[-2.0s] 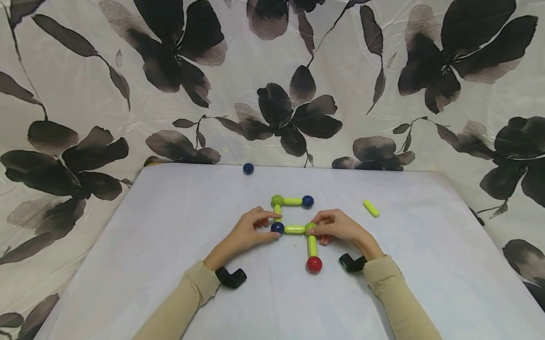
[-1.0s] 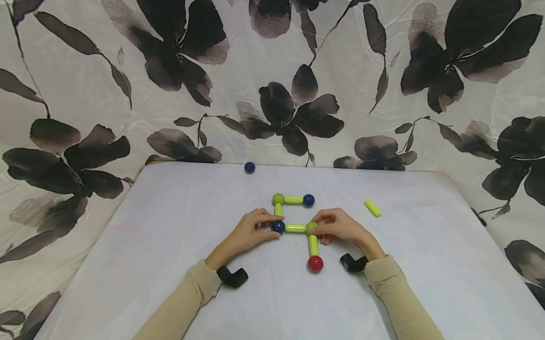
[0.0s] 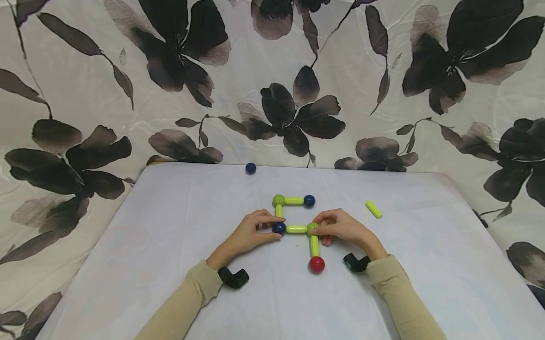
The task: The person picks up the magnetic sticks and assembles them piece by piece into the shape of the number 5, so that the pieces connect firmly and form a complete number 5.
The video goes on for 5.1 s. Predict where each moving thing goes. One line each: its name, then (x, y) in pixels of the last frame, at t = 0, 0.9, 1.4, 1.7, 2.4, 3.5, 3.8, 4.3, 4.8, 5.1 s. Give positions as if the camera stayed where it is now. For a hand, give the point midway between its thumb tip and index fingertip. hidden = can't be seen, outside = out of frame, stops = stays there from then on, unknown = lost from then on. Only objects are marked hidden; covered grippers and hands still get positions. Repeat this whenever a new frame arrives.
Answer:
lime green magnetic stick: (374, 210) (373, 209) (374, 208) (372, 201) (329, 199) (298, 262) stops
left hand: (275, 228) (274, 228) (274, 227) (274, 227) (273, 228) (275, 228) (274, 228) (274, 228) (254, 197) (243, 176)
right hand: (304, 228) (367, 209) (368, 212) (364, 205) (323, 203) (292, 262) (292, 263) stops

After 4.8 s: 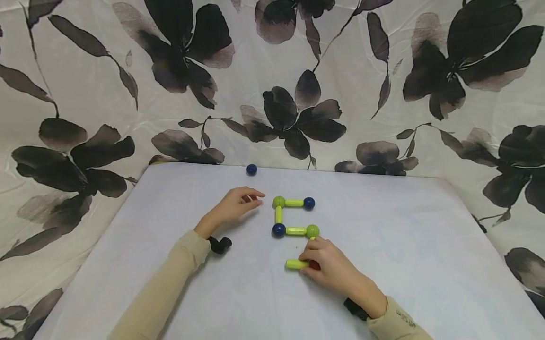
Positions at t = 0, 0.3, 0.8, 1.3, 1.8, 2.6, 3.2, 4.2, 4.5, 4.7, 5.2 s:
dark blue magnetic ball: (251, 170) (251, 170) (252, 170) (251, 172) (248, 179) (259, 219) (272, 257) (272, 257) (275, 259) stops
left hand: (255, 198) (245, 177) (247, 169) (248, 174) (245, 186) (258, 219) (271, 258) (274, 261) (274, 262) stops
right hand: (292, 264) (295, 266) (303, 267) stops

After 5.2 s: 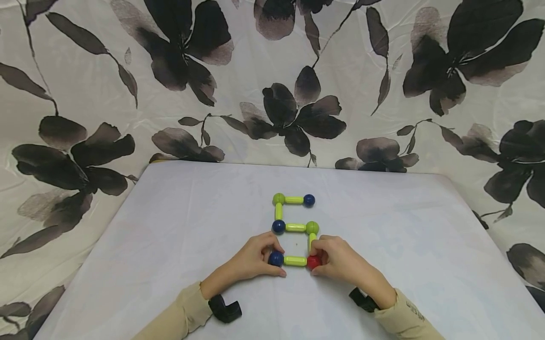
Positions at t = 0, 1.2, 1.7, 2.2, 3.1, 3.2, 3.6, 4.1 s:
left hand: (277, 263) (275, 263) (275, 264) (275, 264) (276, 263) (276, 263) (273, 242) (275, 225)

